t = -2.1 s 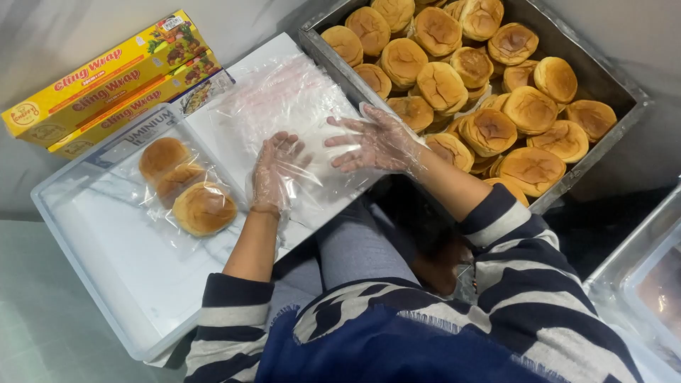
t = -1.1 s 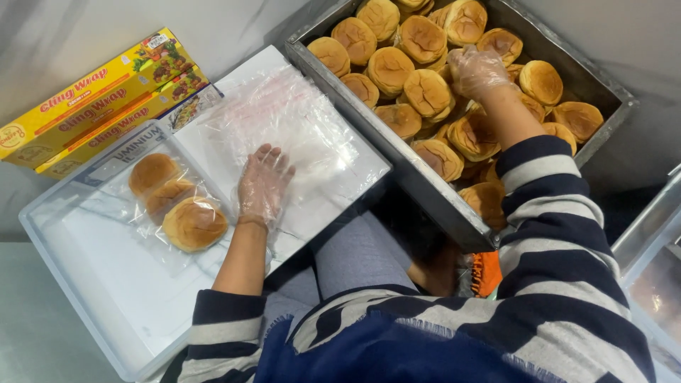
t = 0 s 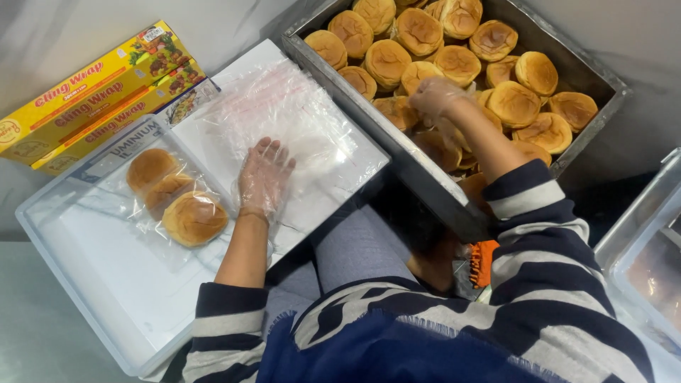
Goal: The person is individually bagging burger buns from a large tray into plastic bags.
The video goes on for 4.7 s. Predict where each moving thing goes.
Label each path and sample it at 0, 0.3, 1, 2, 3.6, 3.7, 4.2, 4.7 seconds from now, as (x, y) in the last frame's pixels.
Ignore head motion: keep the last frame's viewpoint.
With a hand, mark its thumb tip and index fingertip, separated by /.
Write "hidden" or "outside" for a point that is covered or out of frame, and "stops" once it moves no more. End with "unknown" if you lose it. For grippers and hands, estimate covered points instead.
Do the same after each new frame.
right hand: (413, 103)/(416, 113) (396, 108)/(411, 94) (411, 97)/(421, 84) (473, 24)/(472, 33) outside/(505, 10) (552, 19)/(536, 27) (504, 34)/(516, 27) (502, 72)/(510, 49)

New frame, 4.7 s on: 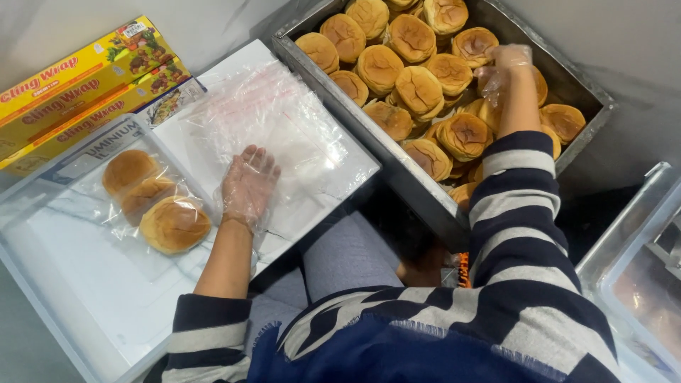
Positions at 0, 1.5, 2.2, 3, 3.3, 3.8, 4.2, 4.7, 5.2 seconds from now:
smooth golden burger bun: (536, 86) (507, 76) (512, 71) (525, 76) stops
creased golden burger bun: (500, 114) (500, 114) (500, 114) (506, 115) (496, 113) (498, 116) (498, 116) (497, 115) (487, 100)
right hand: (491, 86)/(500, 64) (511, 69)/(526, 86) (520, 65)/(523, 72) (524, 96)/(540, 108) (508, 105)/(526, 115) (558, 102)/(561, 114) (506, 88)/(528, 110) (503, 81)/(522, 98) (508, 74)/(501, 96)

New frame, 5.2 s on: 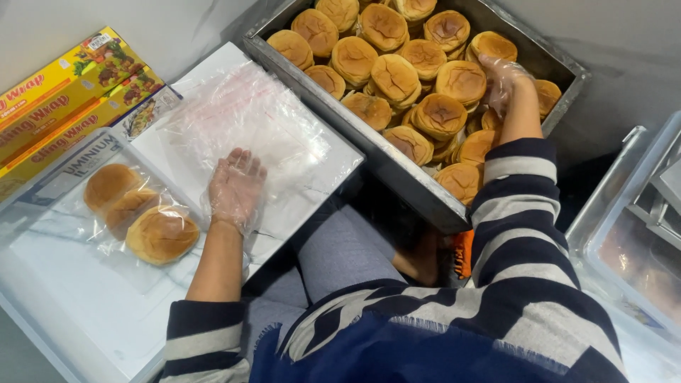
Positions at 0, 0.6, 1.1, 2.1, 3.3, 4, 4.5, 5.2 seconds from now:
golden-brown burger bun: (478, 148) (478, 148) (478, 148) (478, 148) (478, 148) (493, 155) (493, 148) (498, 158)
right hand: (478, 54)/(475, 77) (471, 122)/(495, 112) (508, 104)/(523, 111) (532, 86)/(554, 73) (495, 119)/(498, 115) (471, 146)/(476, 136) (487, 133)/(487, 120) (471, 180)/(460, 170)

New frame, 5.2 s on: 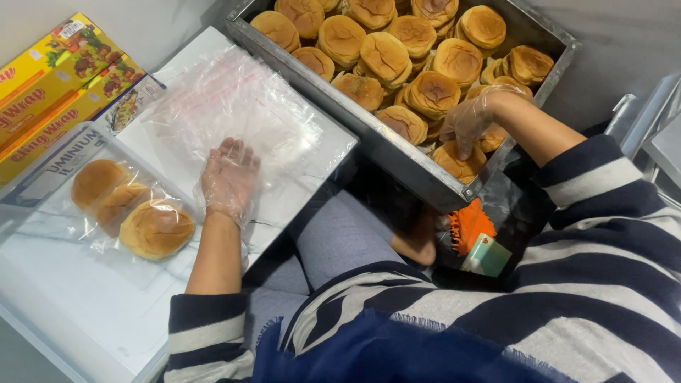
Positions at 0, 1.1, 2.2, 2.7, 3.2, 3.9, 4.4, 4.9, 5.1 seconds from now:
golden-brown burger bun: (491, 134) (484, 134) (380, 52) (311, 89) (281, 118) (259, 155) (233, 146) (266, 130) (270, 139)
clear plastic bag: hidden hidden hidden hidden hidden hidden (265, 155) (273, 141) (274, 146)
left hand: (212, 151)/(228, 139) (214, 151)/(228, 143) (204, 152)/(220, 144) (201, 149)/(221, 138) (219, 146)/(235, 134) (230, 145)/(239, 143) (203, 143)/(217, 136) (197, 146)/(232, 132) (231, 147)/(245, 140)
right hand: (464, 158)/(453, 149) (488, 129)/(475, 102) (381, 38)/(394, 33) (322, 81)/(319, 59) (299, 109)/(293, 99) (273, 121)/(273, 130) (284, 144)/(272, 152) (282, 103)/(288, 103) (278, 107)/(285, 106)

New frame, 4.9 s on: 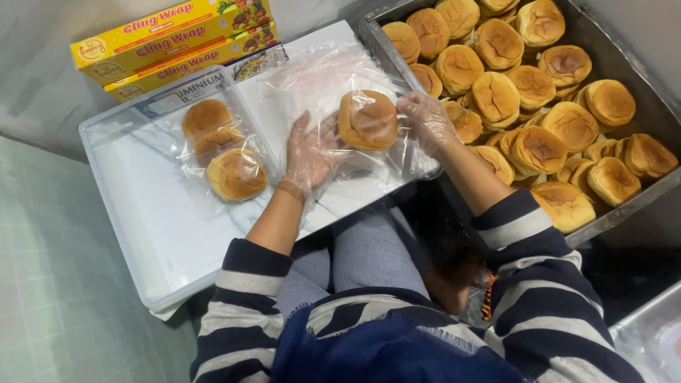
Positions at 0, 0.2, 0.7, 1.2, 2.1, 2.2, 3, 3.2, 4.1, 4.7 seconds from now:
golden-brown burger bun: (367, 120) (367, 129) (363, 139) (352, 138) (348, 131) (348, 128) (331, 145) (274, 161) (231, 197) (231, 197)
clear plastic bag: (367, 133) (366, 138) (367, 134) (358, 130) (351, 127) (351, 125) (328, 146) (272, 162) (227, 201) (227, 201)
left hand: (308, 112)/(338, 111) (333, 124)/(343, 123) (327, 112)/(339, 104) (310, 108)/(329, 105) (306, 112)/(313, 115) (307, 113)/(312, 118) (279, 118)/(284, 126) (217, 139)/(222, 147) (195, 202)/(197, 202) (292, 115)/(289, 110)
right hand: (393, 101)/(397, 104) (390, 103)/(395, 105) (394, 102)/(399, 103) (392, 102)/(405, 95) (389, 111)/(384, 99) (390, 109)/(386, 103) (365, 113)/(369, 112) (309, 126)/(312, 123) (274, 150)/(269, 143) (377, 101)/(376, 92)

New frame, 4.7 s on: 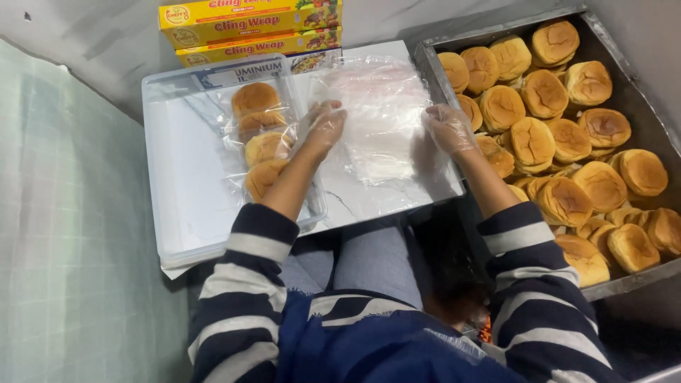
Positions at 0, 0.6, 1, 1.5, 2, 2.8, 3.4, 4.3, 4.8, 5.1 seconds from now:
stack of clear plastic bags: (381, 117) (377, 117) (383, 110) (379, 119) (379, 120) (400, 98) (382, 122) (378, 130) (382, 125) (381, 136)
clear plastic bag: hidden hidden hidden hidden hidden hidden hidden (405, 81) (456, 55) (394, 101)
left hand: (341, 115)/(339, 110) (334, 87)/(329, 82) (343, 74)/(358, 66) (354, 103)/(340, 107) (360, 119)/(349, 124) (377, 103)/(364, 86) (351, 110)/(349, 112) (353, 123)/(348, 128) (346, 108)/(344, 122) (318, 115)/(328, 115)
right hand: (425, 120)/(425, 111) (404, 136)/(409, 114) (431, 93)/(403, 93) (405, 127)/(418, 110) (417, 128)/(423, 118) (430, 94)/(441, 87) (416, 119)/(421, 98) (436, 83)/(436, 78) (502, 21)/(500, 20) (428, 68)/(428, 73)

